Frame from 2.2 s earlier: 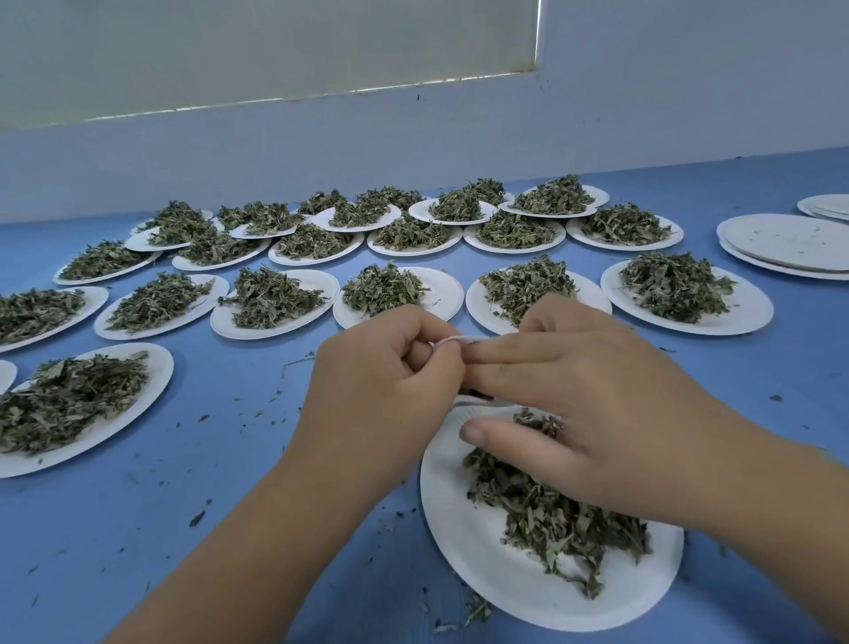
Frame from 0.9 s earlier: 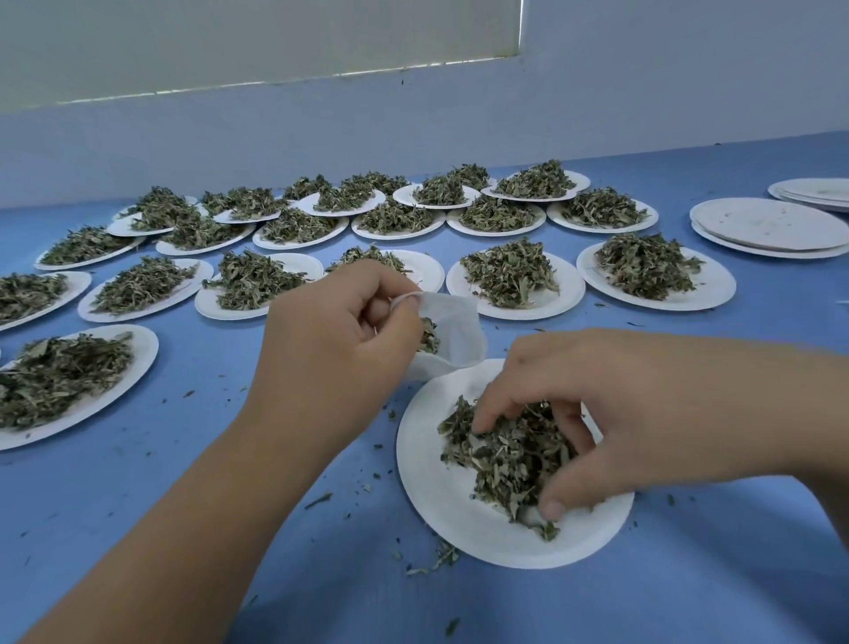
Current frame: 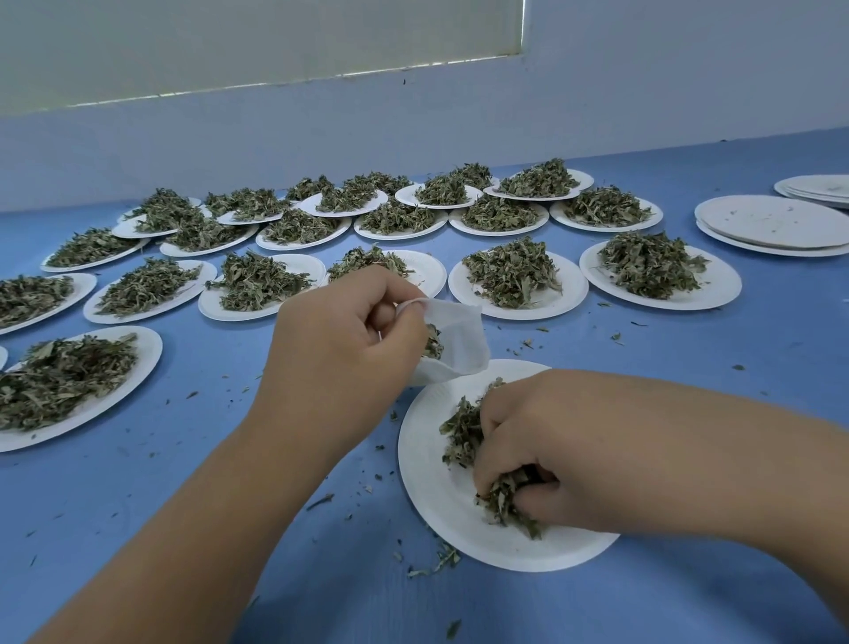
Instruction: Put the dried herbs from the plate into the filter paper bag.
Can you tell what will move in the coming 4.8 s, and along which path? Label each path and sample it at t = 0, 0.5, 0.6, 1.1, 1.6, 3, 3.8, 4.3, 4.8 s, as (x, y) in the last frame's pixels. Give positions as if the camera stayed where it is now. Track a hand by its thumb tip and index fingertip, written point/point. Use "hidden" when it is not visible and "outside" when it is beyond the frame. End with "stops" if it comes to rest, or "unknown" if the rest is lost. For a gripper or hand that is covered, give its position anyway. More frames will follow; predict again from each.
white filter paper bag: (448, 340) (448, 337) (446, 338) (447, 351) (455, 351) (451, 342) (441, 329) (432, 318) (432, 318)
dried green herbs: (497, 465) (512, 438) (514, 423) (515, 444) (515, 444) (515, 444) (515, 444) (518, 440) (515, 435)
left hand: (413, 308)/(432, 318) (410, 309)/(425, 321) (413, 310)/(425, 324) (431, 320)/(444, 333) (440, 323)/(458, 342) (439, 312)/(461, 323) (402, 286)/(431, 291) (395, 279)/(422, 277) (399, 282)/(426, 280)
right hand: (503, 479)/(454, 495) (494, 447)/(461, 431) (495, 408)/(460, 380) (456, 371)/(446, 334) (454, 360)/(440, 350) (440, 405)/(430, 387) (547, 423)/(516, 383) (533, 515)/(495, 431) (536, 450)/(504, 440)

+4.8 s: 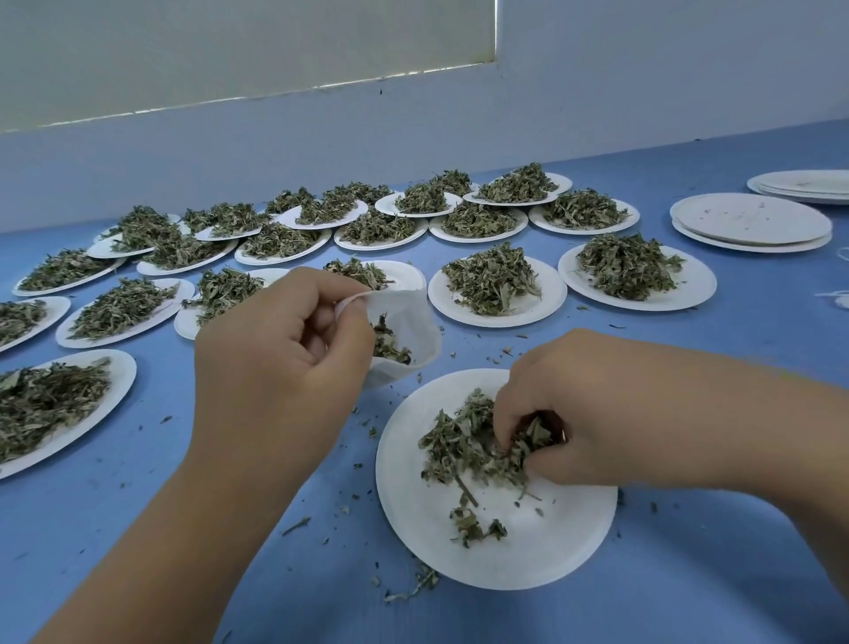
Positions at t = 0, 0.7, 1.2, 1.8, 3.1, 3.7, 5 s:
white filter paper bag: (398, 335) (430, 363) (443, 377) (441, 380) (440, 366) (416, 355) (356, 332)
dried green herbs: (491, 447) (463, 414) (459, 456) stops
left hand: (364, 299)/(388, 298) (401, 339)/(414, 355) (423, 354)/(435, 372) (433, 351)/(445, 368) (423, 340)/(438, 354) (400, 330)/(423, 333) (321, 290)/(346, 295)
right hand: (512, 462)/(480, 453) (474, 391)/(450, 360) (441, 391)/(448, 369) (444, 386)/(450, 380) (432, 377)/(437, 358) (399, 429)/(388, 392) (433, 630)/(330, 497)

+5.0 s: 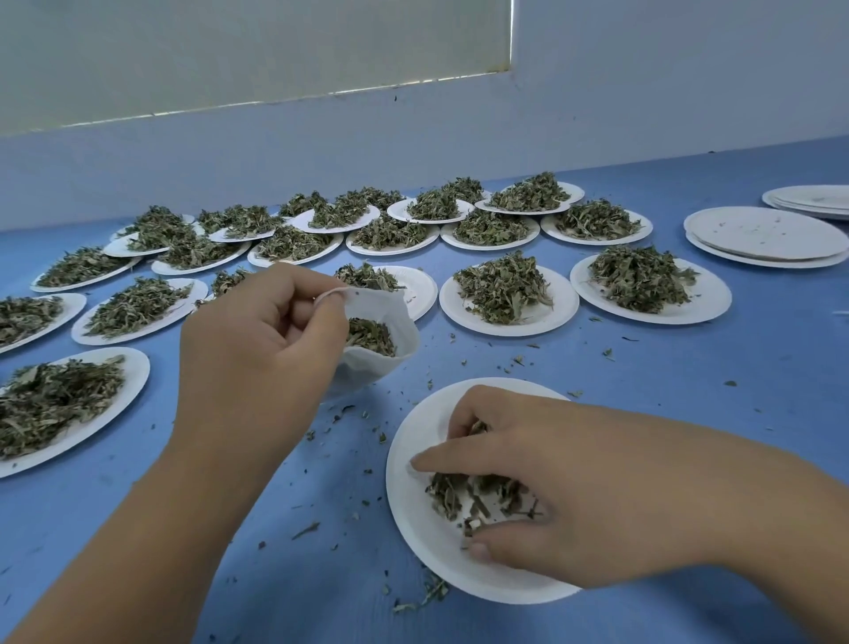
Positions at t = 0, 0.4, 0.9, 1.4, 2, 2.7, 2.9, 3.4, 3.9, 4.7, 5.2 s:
white filter paper bag: (371, 339) (381, 344) (389, 349) (390, 349) (418, 366) (438, 383) (444, 385) (441, 376) (424, 363) (429, 373) (417, 369)
dried green herbs: (480, 491) (472, 497) (476, 485) (459, 499) (469, 500) (471, 394) (469, 389) (448, 396) (493, 435) stops
left hand: (338, 296)/(363, 302) (348, 307)/(370, 308) (356, 309)/(379, 313) (358, 313)/(379, 321) (388, 335)/(409, 338) (435, 363)/(445, 376) (435, 365)/(449, 378) (433, 357)/(447, 373) (394, 328)/(416, 342) (414, 342)/(433, 354) (402, 328)/(424, 334)
right hand: (445, 643)/(344, 504) (460, 519)/(400, 487) (441, 552)/(406, 447) (432, 506)/(397, 475) (446, 492)/(432, 504) (445, 411)/(424, 393) (439, 413)/(435, 373) (447, 397)/(431, 401) (462, 369)/(451, 339) (435, 392)/(405, 386) (430, 404)/(430, 414)

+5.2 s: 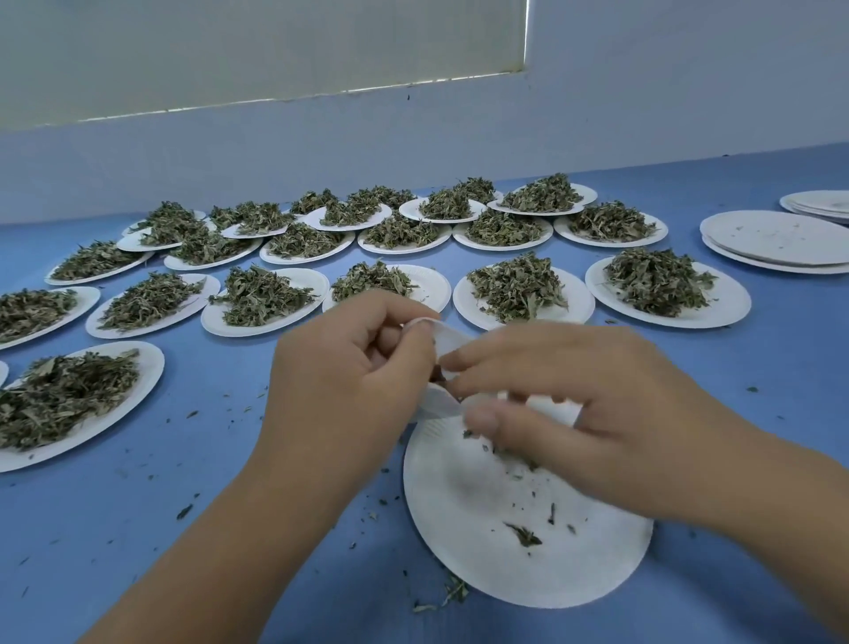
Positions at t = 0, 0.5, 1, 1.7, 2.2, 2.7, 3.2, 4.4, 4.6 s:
white filter paper bag: (440, 368) (440, 363) (443, 365) (443, 364) (446, 364) (453, 367) (467, 379) (465, 366) (457, 367)
dried green herbs: (517, 436) (517, 436) (506, 444) (518, 457) (495, 473) (515, 460) (491, 390) (461, 394) hidden
left hand: (426, 326)/(448, 332) (408, 315)/(438, 318) (414, 318)/(438, 323) (414, 317)/(438, 322) (415, 319)/(440, 320) (421, 325)/(446, 328) (443, 343)/(464, 354) (438, 335)/(463, 345) (436, 329)/(461, 340)
right hand: (458, 403)/(454, 414) (539, 583)/(455, 387) (494, 456)/(445, 430) (519, 506)/(473, 413) (474, 481)/(439, 472) (504, 476)/(477, 484) (481, 412)/(461, 403) (441, 368)/(459, 328) (422, 341)/(422, 339)

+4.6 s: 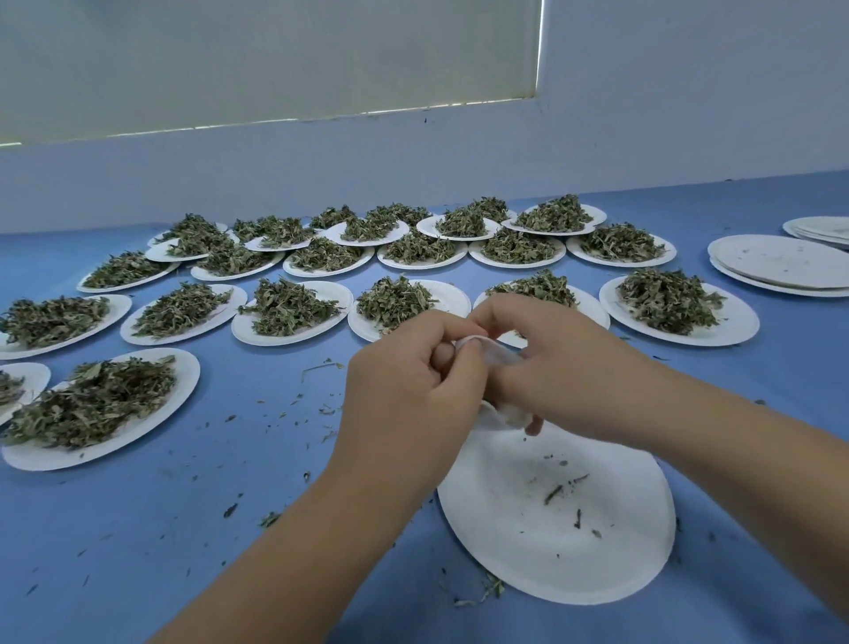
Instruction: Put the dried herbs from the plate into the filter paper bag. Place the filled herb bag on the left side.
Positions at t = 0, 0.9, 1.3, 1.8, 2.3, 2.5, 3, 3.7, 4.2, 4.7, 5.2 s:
white filter paper bag: (494, 378) (468, 366) (458, 386) (449, 375) (410, 324) (442, 350) (292, 339) outside outside outside outside
dried green herbs: hidden hidden hidden hidden (397, 323) (429, 346) hidden hidden hidden hidden hidden
left hand: (473, 344)/(498, 354) (456, 319)/(469, 328) (439, 319)/(454, 327) (444, 314)/(454, 325) (374, 285)/(388, 271) (404, 297)/(427, 274) (238, 316)/(236, 293) outside outside outside outside
right hand: (460, 354)/(460, 352) (429, 339)/(414, 349) (422, 353)/(397, 369) (420, 349)/(381, 367) (415, 333)/(396, 291) (421, 429)/(393, 332) (286, 388)/(269, 365) outside outside outside outside

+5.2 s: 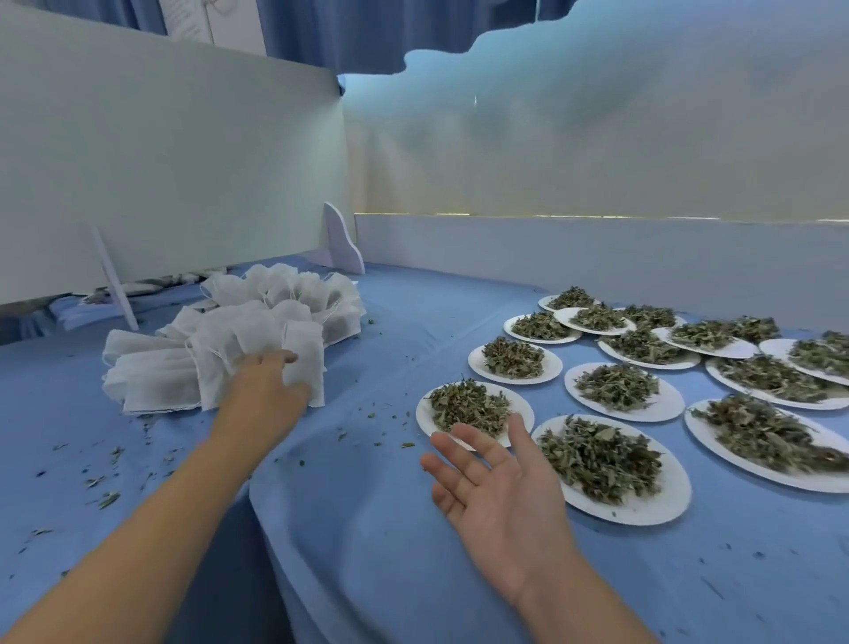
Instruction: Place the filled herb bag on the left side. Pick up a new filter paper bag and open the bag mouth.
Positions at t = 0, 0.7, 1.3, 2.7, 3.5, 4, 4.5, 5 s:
left hand: (301, 382)/(294, 356) outside outside outside unknown
right hand: (506, 409)/(447, 428) outside unknown

